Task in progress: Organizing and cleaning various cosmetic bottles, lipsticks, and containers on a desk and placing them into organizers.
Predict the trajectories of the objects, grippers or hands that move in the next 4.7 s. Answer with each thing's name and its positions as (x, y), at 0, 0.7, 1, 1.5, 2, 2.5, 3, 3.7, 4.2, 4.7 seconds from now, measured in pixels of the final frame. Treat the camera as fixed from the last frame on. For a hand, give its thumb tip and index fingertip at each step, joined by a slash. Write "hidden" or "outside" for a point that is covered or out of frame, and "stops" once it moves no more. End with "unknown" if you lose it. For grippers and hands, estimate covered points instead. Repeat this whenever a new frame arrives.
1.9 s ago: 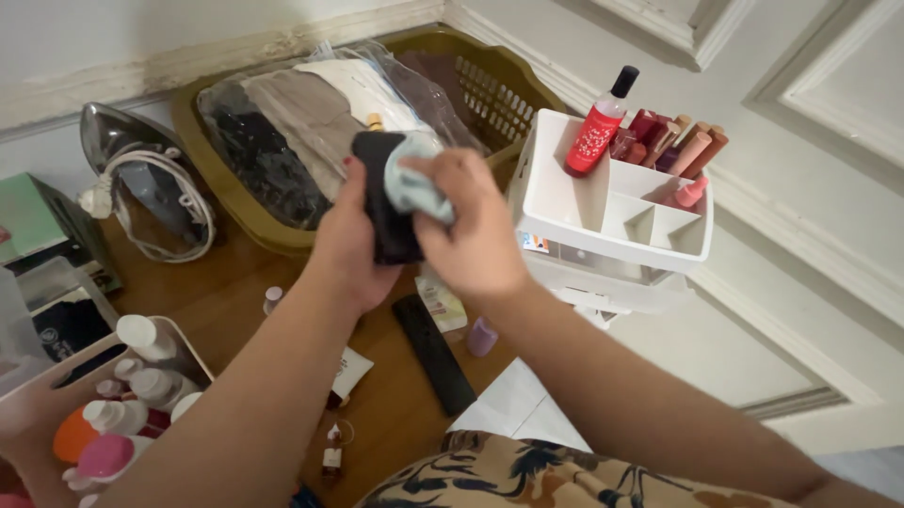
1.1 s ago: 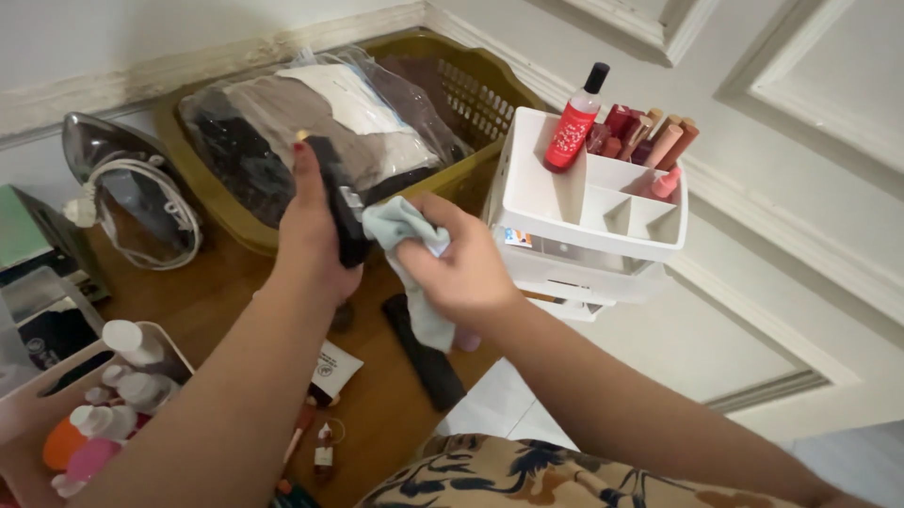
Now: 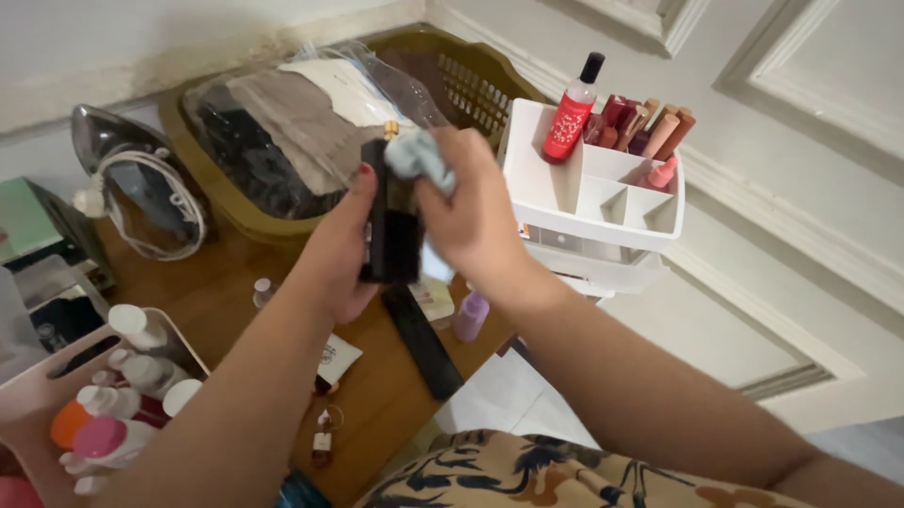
black perfume bottle with gold label: (394, 214) (378, 192) (501, 108) (562, 101) (564, 106) (564, 111) (562, 115) (555, 117) stops
light blue cloth: (421, 169) (438, 304) (471, 291) (509, 284) (535, 242) (628, 106) (604, 117) (603, 121) (617, 114) (638, 86)
red spray bottle with black cap: (571, 116) (571, 116) (571, 116) (571, 116) (571, 116) (571, 116) (566, 124) (565, 124) (574, 114) (592, 88)
left hand: (362, 172)/(405, 181) (330, 161)/(353, 171) (479, 94)/(465, 67) (531, 107)/(529, 71) (527, 114)/(519, 79) (537, 137)/(519, 88) (536, 141)/(516, 92) (529, 141)/(510, 91) (527, 144)/(514, 101) (522, 133)/(519, 81)
right hand: (428, 180)/(425, 138) (436, 292)/(427, 275) (467, 280)/(459, 270) (503, 281)/(493, 269) (531, 230)/(518, 217) (613, 55)/(617, 76) (575, 101)/(579, 69) (567, 115)/(578, 88) (580, 102)/(589, 85) (600, 72)/(609, 53)

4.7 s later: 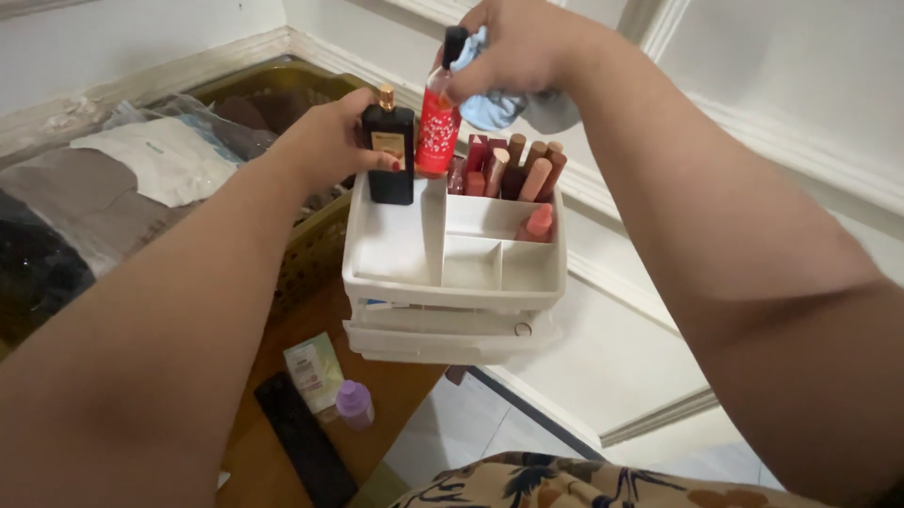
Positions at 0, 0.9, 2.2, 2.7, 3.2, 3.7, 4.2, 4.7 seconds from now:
black perfume bottle with gold label: (391, 155) (393, 159) (403, 117) stops
light blue cloth: (497, 106) (485, 133) (433, 160) (423, 238) (424, 237) (407, 272) (238, 430) outside
red spray bottle with black cap: (439, 119) (436, 138) (390, 171) (393, 155) stops
left hand: (393, 168)/(381, 110) (396, 174)/(384, 130) (399, 188)/(381, 147) (382, 185)/(368, 138) (386, 191)/(367, 137) (334, 225)/(305, 182) (145, 416)/(134, 382) outside
right hand: (447, 99)/(462, 72) (439, 125)/(465, 80) (406, 159)/(408, 111) (384, 200)/(424, 165) (386, 204)/(410, 171) (378, 222)/(375, 211) (202, 377)/(211, 370) outside/(79, 488)

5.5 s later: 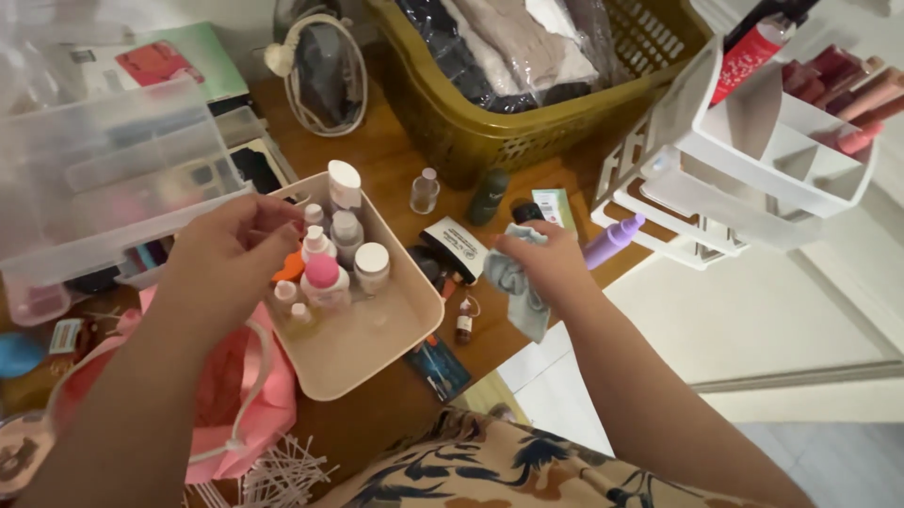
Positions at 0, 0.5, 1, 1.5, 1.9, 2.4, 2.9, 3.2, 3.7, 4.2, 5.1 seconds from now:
light blue cloth: (517, 285) (520, 278) (541, 281) stops
small clear glass bottle with pale cap: (424, 192) (424, 192) (430, 196) (439, 170) (588, 61) (797, 37) (539, 162) (437, 204) (444, 219) stops
dark green bottle: (487, 196) (487, 196) (487, 196) (487, 196) (487, 196) (487, 196) (487, 196) (487, 196) (487, 196) (487, 196) (446, 202)
left hand: (290, 238)/(297, 220) (352, 220)/(357, 215) (431, 271)/(429, 258) (422, 212)/(425, 197) (516, 106)/(514, 70) (670, 91)/(634, 29) (457, 198)/(444, 185) (402, 240)/(409, 228) (405, 239)/(414, 231) (426, 230)/(434, 222) (466, 240)/(446, 196)
right hand: (500, 239)/(505, 240) (517, 251)/(524, 239) (425, 211)/(429, 164) (446, 153)/(445, 151) (627, 38)/(603, 11) (826, 28)/outside (529, 141)/(523, 130) (424, 193)/(429, 181) (442, 208)/(447, 181) (517, 212)/(540, 192) (504, 204)/(493, 205)

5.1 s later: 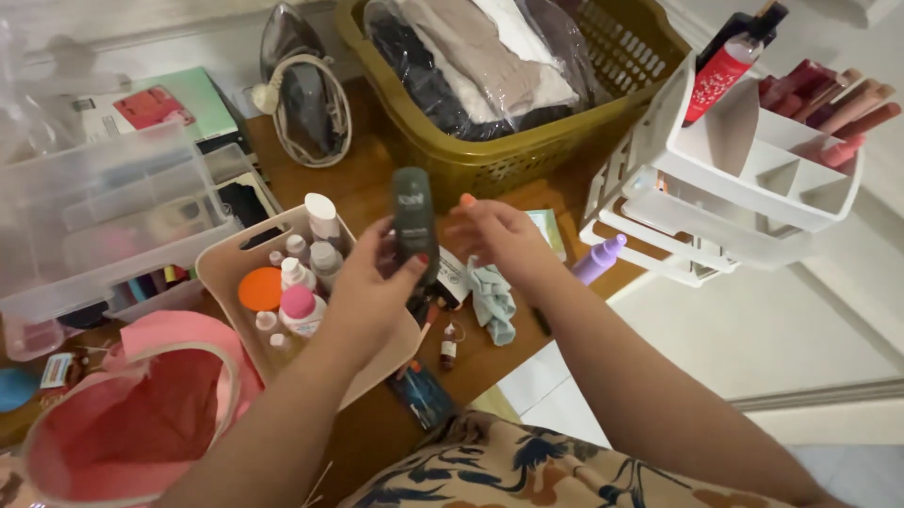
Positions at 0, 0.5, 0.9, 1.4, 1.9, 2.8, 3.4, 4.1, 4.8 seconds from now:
light blue cloth: (492, 299) (514, 283) (518, 177) (547, 213) (624, 193) (443, 236) (354, 252) (393, 266) (479, 257)
dark green bottle: (414, 223) (413, 199) (481, 193) (523, 170) (590, 188) (389, 157) (285, 189) (323, 186) (505, 171)
left hand: (421, 260)/(404, 220) (405, 227)/(414, 198) (488, 213)/(483, 185) (500, 164)/(505, 172) (544, 175)/(565, 161) (332, 130)/(355, 132) (262, 154)/(273, 152) (256, 160)/(313, 156) (458, 151)/(468, 156)
right hand: (463, 223)/(457, 223) (512, 272)/(513, 250) (513, 179)/(511, 147) (549, 194)/(546, 179) (612, 170)/(612, 146) (429, 209)/(427, 179) (346, 218)/(325, 188) (383, 218)/(372, 204) (501, 229)/(495, 206)

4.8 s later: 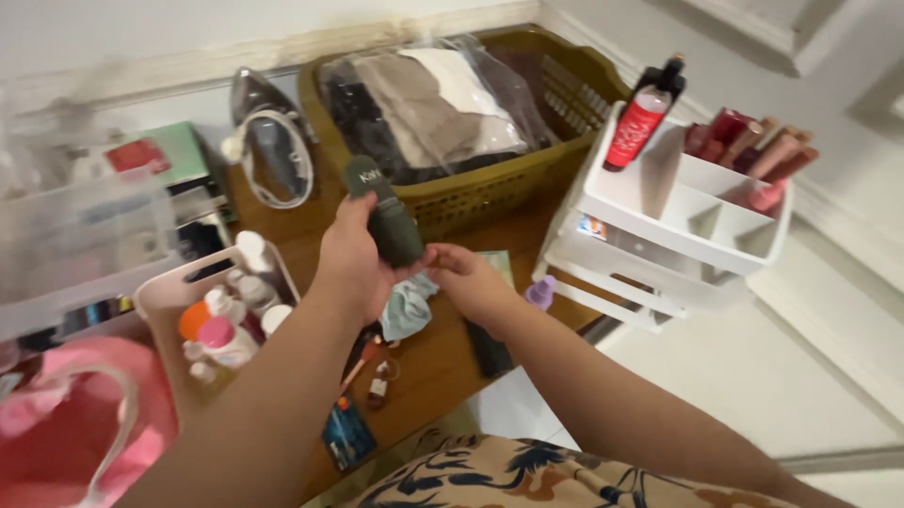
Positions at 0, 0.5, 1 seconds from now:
dark green bottle: (384, 212) (612, 170) (656, 147)
left hand: (367, 195)/(385, 200) (618, 211)/(599, 139) (622, 259)/(618, 226)
right hand: (434, 269)/(432, 248) (632, 161)/(641, 137) (658, 139)/(679, 124)

